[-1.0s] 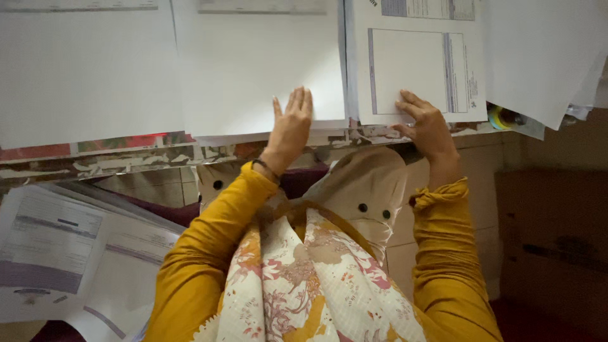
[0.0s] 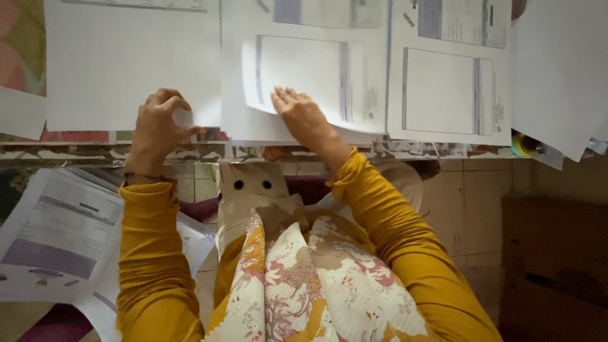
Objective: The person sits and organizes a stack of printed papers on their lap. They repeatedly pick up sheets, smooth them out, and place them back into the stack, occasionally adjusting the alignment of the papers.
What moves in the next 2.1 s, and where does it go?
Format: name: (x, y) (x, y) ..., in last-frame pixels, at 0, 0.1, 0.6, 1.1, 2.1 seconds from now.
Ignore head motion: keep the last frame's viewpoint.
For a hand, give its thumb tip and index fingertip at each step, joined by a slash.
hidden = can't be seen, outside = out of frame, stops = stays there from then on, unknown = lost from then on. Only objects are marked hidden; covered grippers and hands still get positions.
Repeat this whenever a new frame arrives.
printed form with purple-bordered box: (318, 59) (303, 59) (298, 78) (302, 80) (302, 80)
mostly blank white printed sheet: (133, 59) (133, 60) (133, 84) (137, 87) (161, 68)
left hand: (201, 131)/(187, 112) (194, 119)/(188, 104) (191, 122)/(185, 114) (190, 120)/(187, 109) (192, 69)/(197, 50)
right hand: (283, 109)/(270, 97) (276, 115)/(266, 103) (264, 150)/(267, 109) (313, 135)/(311, 123) (413, 143)/(422, 107)

